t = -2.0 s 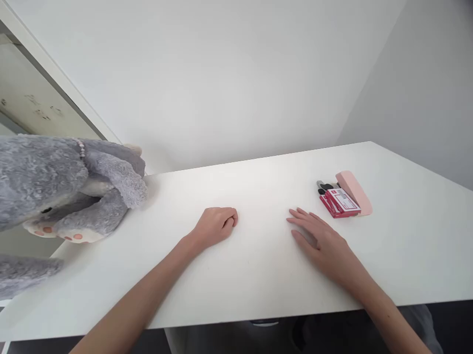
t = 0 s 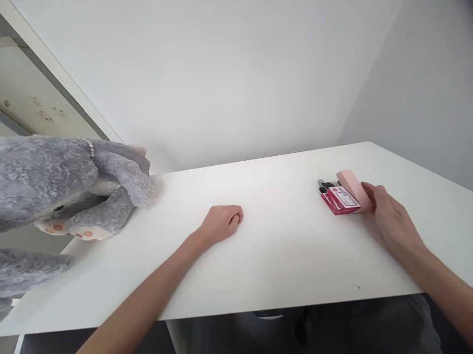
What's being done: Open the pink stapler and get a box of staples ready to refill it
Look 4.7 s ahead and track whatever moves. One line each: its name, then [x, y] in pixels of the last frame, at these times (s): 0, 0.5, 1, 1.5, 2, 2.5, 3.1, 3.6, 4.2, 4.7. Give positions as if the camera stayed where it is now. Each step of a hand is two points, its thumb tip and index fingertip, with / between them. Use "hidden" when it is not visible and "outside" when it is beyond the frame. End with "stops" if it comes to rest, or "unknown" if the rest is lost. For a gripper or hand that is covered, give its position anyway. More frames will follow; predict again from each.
pink stapler: [355, 190] [356, 190] [355, 190] [355, 189] [355, 190] [348, 191] [340, 190] [305, 194] [264, 203] [261, 201]
red and white staple box: [343, 198] [343, 198] [343, 198] [343, 198] [343, 198] [337, 199] [329, 199] [298, 205] [259, 215] [255, 212]
red and white staple box: [337, 205] [337, 205] [337, 205] [337, 205] [337, 205] [331, 206] [324, 206] [293, 212] [256, 224] [252, 222]
red and white staple box: [334, 209] [334, 209] [334, 209] [334, 209] [334, 209] [328, 210] [321, 210] [292, 217] [254, 227] [252, 225]
black binder clip: [324, 186] [324, 186] [324, 186] [324, 186] [324, 186] [320, 186] [314, 187] [281, 192] [244, 199] [232, 203]
left hand: [230, 217]/[236, 226] [231, 219]/[237, 226] [230, 218]/[236, 226] [230, 218]/[236, 225] [230, 218]/[236, 225] [230, 218]/[237, 226] [230, 221]/[232, 228] [230, 222]/[233, 229] [232, 216]/[245, 193] [231, 209]/[241, 198]
right hand: [379, 188]/[362, 185] [378, 164]/[347, 170] [367, 165]/[339, 171] [370, 162]/[340, 169] [364, 164]/[338, 170] [354, 165]/[332, 172] [338, 167]/[323, 170] [300, 173]/[288, 174] [258, 181]/[249, 181] [257, 184]/[249, 182]

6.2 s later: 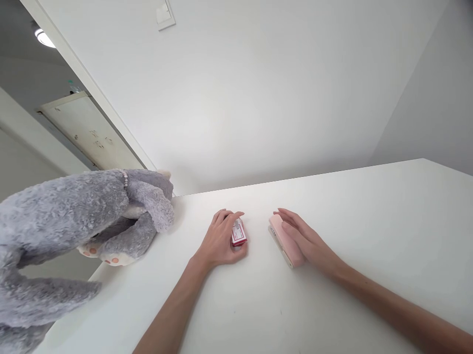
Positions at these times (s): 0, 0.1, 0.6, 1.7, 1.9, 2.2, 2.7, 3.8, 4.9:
pink stapler: [287, 241] [287, 240] [287, 241] [287, 240] [287, 241] [282, 240] [280, 234] [277, 238] [278, 239]
red and white staple box: [238, 231] [238, 230] [213, 216] [199, 229] [197, 231] [200, 228] stops
red and white staple box: [239, 242] [241, 240] [247, 230] [247, 230] [247, 230] [247, 230] [242, 231] [243, 225] [243, 225]
black binder clip: hidden hidden [228, 219] [229, 225] [221, 225] [219, 225] [215, 225] stops
left hand: [242, 244]/[246, 216] [245, 241]/[244, 215] [217, 210]/[218, 202] [236, 224]/[240, 224] [229, 218]/[227, 230] [242, 226]/[244, 224] [246, 233]/[247, 220] [268, 245]/[255, 252] [269, 251]/[265, 249]
right hand: [284, 221]/[277, 211] [284, 221]/[277, 212] [284, 221]/[277, 213] [281, 225]/[275, 217] [281, 225]/[275, 217] [275, 236]/[270, 224] [277, 232]/[275, 230] [274, 240]/[271, 233] [275, 233]/[271, 231]

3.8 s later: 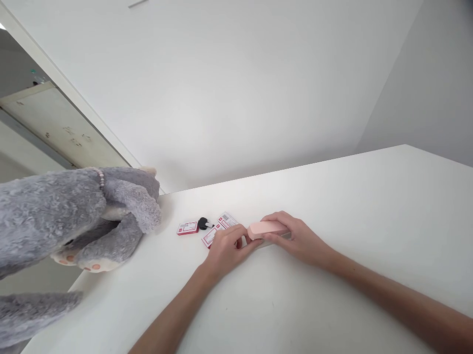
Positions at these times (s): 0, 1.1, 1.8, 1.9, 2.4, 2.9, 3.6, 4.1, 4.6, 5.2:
pink stapler: [268, 232] [268, 233] [278, 227] [279, 228] [280, 227] [282, 232] [270, 216] [271, 215] [272, 215] [278, 215]
red and white staple box: [227, 220] [227, 220] [227, 220] [227, 220] [227, 220] [227, 220] [227, 220] [230, 223] [228, 218] [259, 231]
left hand: [259, 240]/[246, 248] [261, 246]/[257, 244] [263, 249]/[259, 242] [263, 249]/[259, 242] [264, 253]/[260, 242] [268, 276]/[260, 247] [250, 229]/[240, 214] [239, 226]/[228, 210] [232, 219]/[226, 205] [260, 243]/[248, 235]
right hand: [265, 234]/[262, 227] [265, 228]/[261, 225] [283, 203]/[274, 208] [286, 198]/[277, 206] [300, 186]/[289, 191] [299, 187]/[293, 188] [296, 199]/[293, 194] [293, 202]/[288, 195] [290, 204]/[284, 198] [265, 244]/[251, 236]

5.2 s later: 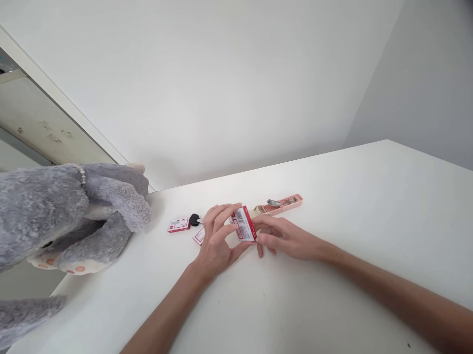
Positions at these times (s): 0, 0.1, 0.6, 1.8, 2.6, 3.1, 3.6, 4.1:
red and white staple box: [245, 224] [248, 228] [253, 235] [252, 232] [260, 242] [260, 242] [257, 232] [249, 224]
left hand: [251, 238]/[238, 230] [255, 242]/[242, 235] [252, 247]/[247, 222] [242, 226]/[241, 221] [249, 232]/[253, 233] [247, 229]/[252, 236] [250, 235]/[246, 216] [238, 225]/[242, 217]
right hand: [256, 239]/[242, 231] [255, 243]/[239, 230] [258, 251]/[247, 246] [260, 232]/[248, 240] [259, 240]/[250, 250] [259, 238]/[244, 243] [258, 243]/[249, 226] [263, 214]/[263, 221]

